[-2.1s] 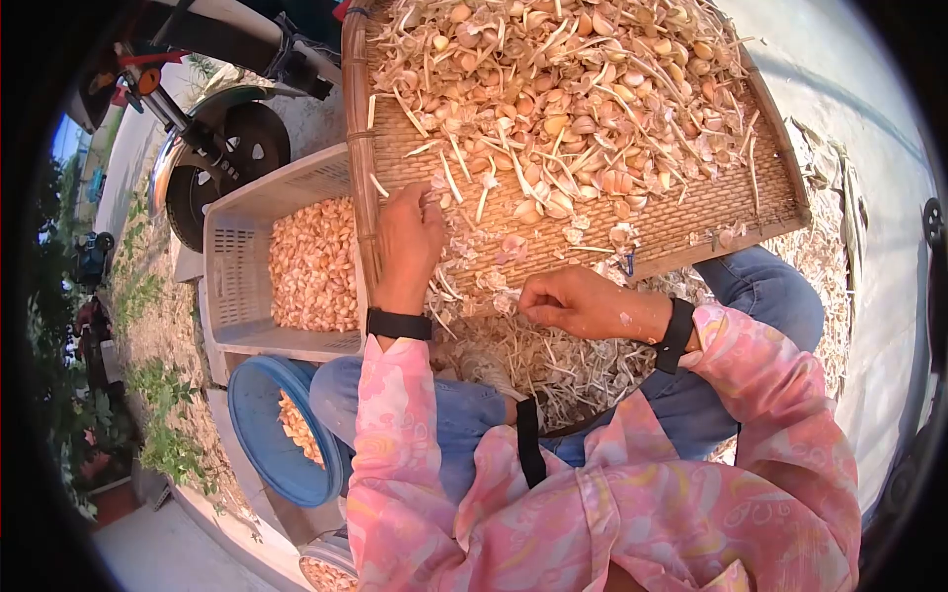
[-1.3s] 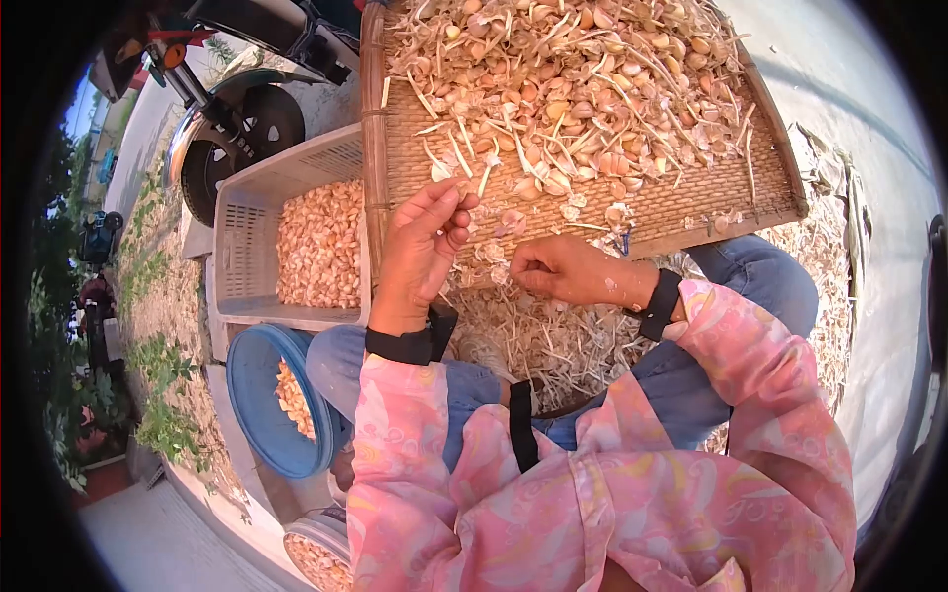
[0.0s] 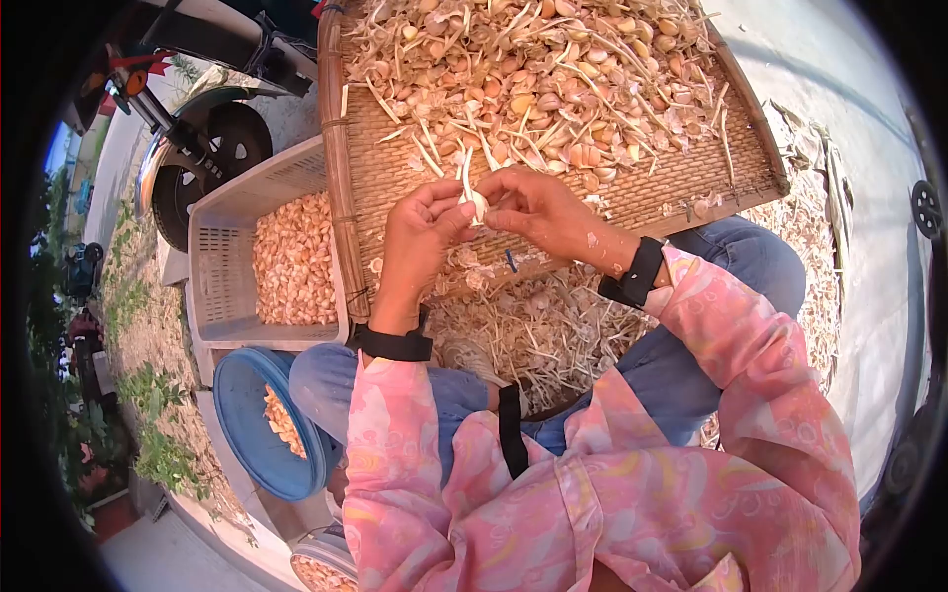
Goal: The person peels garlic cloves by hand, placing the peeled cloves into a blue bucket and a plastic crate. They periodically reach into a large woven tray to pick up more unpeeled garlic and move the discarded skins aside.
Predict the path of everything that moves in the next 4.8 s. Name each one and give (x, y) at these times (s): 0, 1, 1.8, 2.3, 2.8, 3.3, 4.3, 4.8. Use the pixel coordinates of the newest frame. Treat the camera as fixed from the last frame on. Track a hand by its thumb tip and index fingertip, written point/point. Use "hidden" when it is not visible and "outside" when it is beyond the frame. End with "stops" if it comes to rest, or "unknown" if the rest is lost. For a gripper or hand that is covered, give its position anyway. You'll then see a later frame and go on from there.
garlic piece with short stalk: (474, 204) (473, 216) (428, 221) (437, 228) (441, 288) (411, 309) (437, 277) (375, 265)
left hand: (473, 203)/(468, 184) (434, 211)/(438, 203) (416, 222)/(413, 200) (423, 227)/(428, 215) (451, 290)/(456, 271) (428, 303)/(430, 291) (455, 279)/(443, 268) (356, 274)/(357, 256)
right hand: (489, 220)/(481, 196) (502, 201)/(497, 195) (476, 201)/(466, 189) (483, 201)/(463, 198) unknown

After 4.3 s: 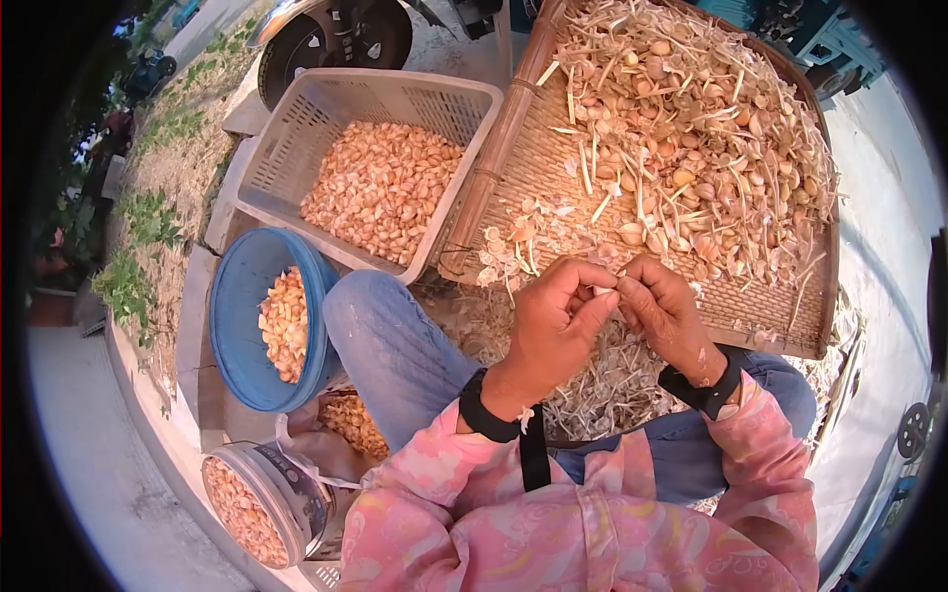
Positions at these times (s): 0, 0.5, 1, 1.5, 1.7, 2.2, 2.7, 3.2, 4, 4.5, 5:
garlic piece with short stalk: (604, 289) (566, 246) hidden hidden hidden hidden hidden hidden hidden hidden hidden
left hand: (613, 298)/(607, 283) (548, 242)/(552, 227) (366, 148)/(371, 140) (344, 194)/(346, 190) (352, 201)/(353, 196) (354, 205)/(352, 206) (345, 203)/(341, 204) (370, 186)/(366, 190) (269, 186)/(273, 180) (258, 335)/(261, 341) (295, 275)/(291, 266)
right hand: (623, 283)/(627, 301) (594, 332)/(591, 318) (597, 355)/(596, 347) (589, 346)/(584, 339) (584, 346)/(580, 339) (578, 341)/(576, 334) (583, 351)/(578, 344) (591, 352)/(579, 343) (579, 369)/(583, 367) (579, 380)/(582, 377) (587, 382)/(588, 380)

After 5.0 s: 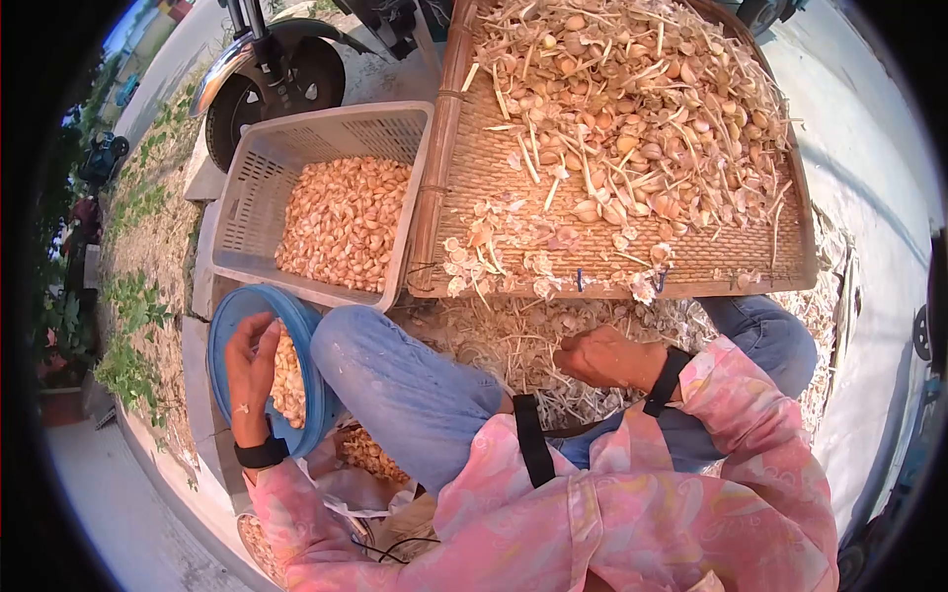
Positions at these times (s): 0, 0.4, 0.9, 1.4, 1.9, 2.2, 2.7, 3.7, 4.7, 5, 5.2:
plump pinkish garlic clove: hidden hidden hidden hidden (618, 226) (616, 252) (607, 252) (577, 272) (579, 296) hidden hidden
left hand: (277, 326)/(272, 318) (524, 69)/(510, 37) (560, 156)/(543, 126) (597, 227)/(601, 208) (619, 229)/(612, 217) (615, 250)/(607, 236) (600, 259)/(596, 236) (578, 269)/(584, 258) (582, 301)/(577, 281) (386, 239)/(383, 214) (540, 232)/(550, 218)
right hand: (575, 365)/(576, 363) (585, 340)/(584, 332) (595, 265)/(589, 248) (615, 259)/(611, 246) (610, 249)/(611, 216) (612, 271)/(611, 236) (620, 253)/(607, 249) (584, 263)/(581, 276) (592, 272)/(595, 277) (589, 266)/(583, 247) (590, 267)/(580, 246)

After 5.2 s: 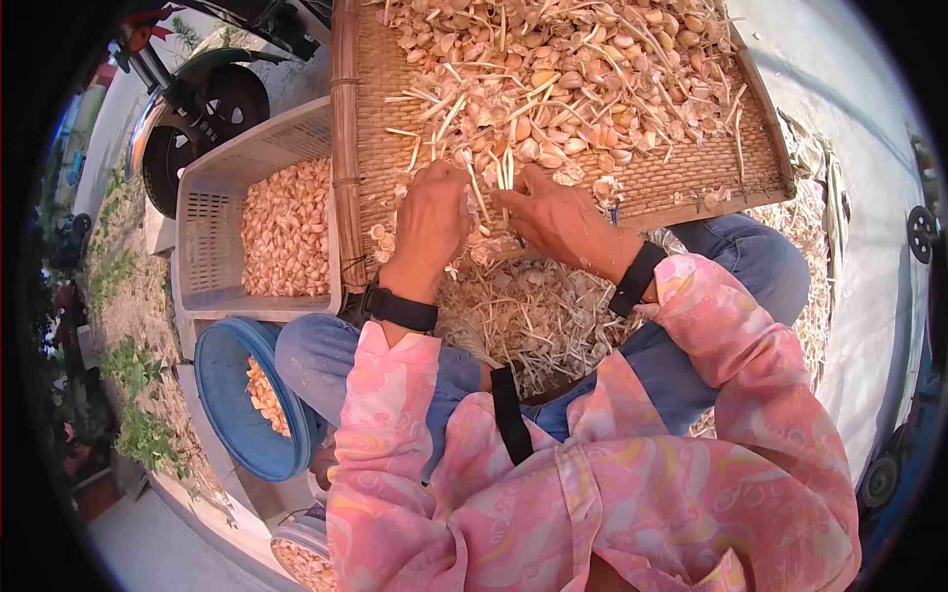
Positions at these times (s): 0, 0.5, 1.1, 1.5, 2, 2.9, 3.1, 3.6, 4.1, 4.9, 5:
peach-colored garlic clove: (461, 191) (464, 205) (378, 220) (313, 235) (236, 258) hidden hidden hidden hidden hidden hidden
cream-colored garlic clove: hidden hidden hidden hidden (474, 215) (313, 230) hidden hidden hidden hidden hidden
left hand: (456, 197)/(464, 179) (460, 201)/(460, 180) outside unknown
right hand: (522, 220)/(505, 201) (513, 205)/(505, 182) (480, 189)/(467, 172) (452, 190)/(440, 185) (477, 224)/(477, 220) (505, 194)/(510, 200) (500, 234)/(512, 224) (516, 196)/(513, 175) (496, 188)/(494, 177) (505, 223)/(513, 217) (502, 245)/(509, 237)

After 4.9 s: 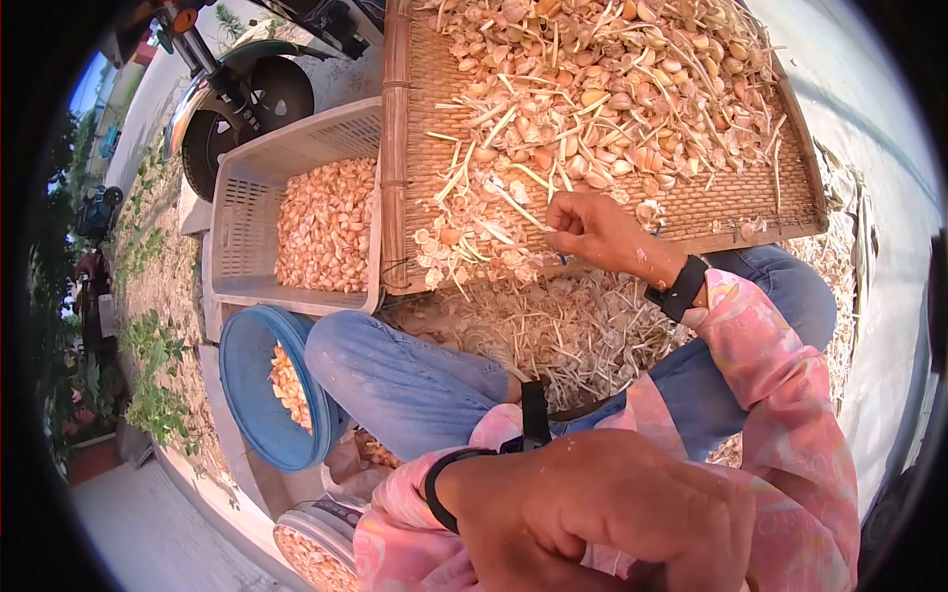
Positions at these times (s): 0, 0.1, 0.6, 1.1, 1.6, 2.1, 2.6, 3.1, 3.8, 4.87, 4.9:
tan garlic clove: hidden hidden hidden (481, 269) (467, 297) (445, 348) (518, 219) (455, 242) (246, 339) hidden hidden
garlic piece with long stalk: hidden hidden hidden hidden hidden hidden hidden hidden (530, 195) (541, 227) (541, 228)
left hand: outside outside outside (458, 272)/(493, 247) unknown
right hand: (551, 239)/(559, 234) (546, 261)/(554, 253) (539, 257)/(532, 245) (542, 224)/(546, 218) (539, 225)/(543, 219) (542, 215)/(546, 208) (538, 224)/(536, 219) (512, 185)/(500, 167) (546, 194)/(548, 187) (543, 217)/(553, 211) (543, 218)/(552, 211)

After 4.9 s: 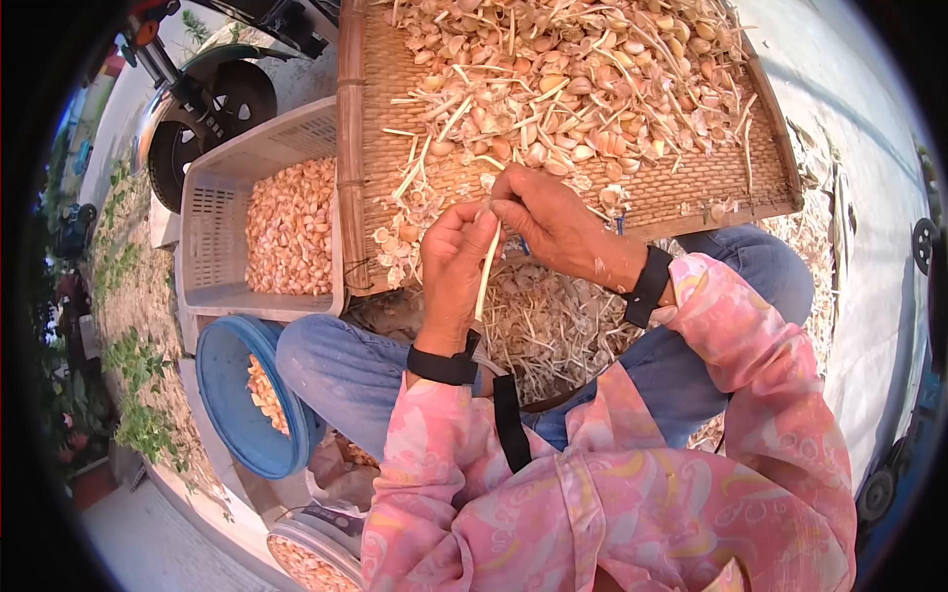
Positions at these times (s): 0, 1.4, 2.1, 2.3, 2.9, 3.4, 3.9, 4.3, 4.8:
yellowish garlic clove: (441, 147) hidden (438, 206) (455, 210) (397, 250) hidden hidden hidden hidden
left hand: (489, 213)/(494, 211) (440, 168)/(437, 156) (431, 212)/(429, 188) (454, 217)/(442, 199) (390, 257)/(384, 239) (391, 188)/(378, 181) (447, 199)/(428, 173) (484, 214)/(480, 193) (489, 216)/(499, 199)
right hand: (497, 210)/(507, 202) (507, 244)/(522, 238) (489, 203)/(490, 202) (485, 214)/(487, 209) (509, 222)/(517, 221) (501, 253)/(493, 241) (507, 257)/(508, 248) (496, 210)/(490, 196) (494, 210)/(482, 204)

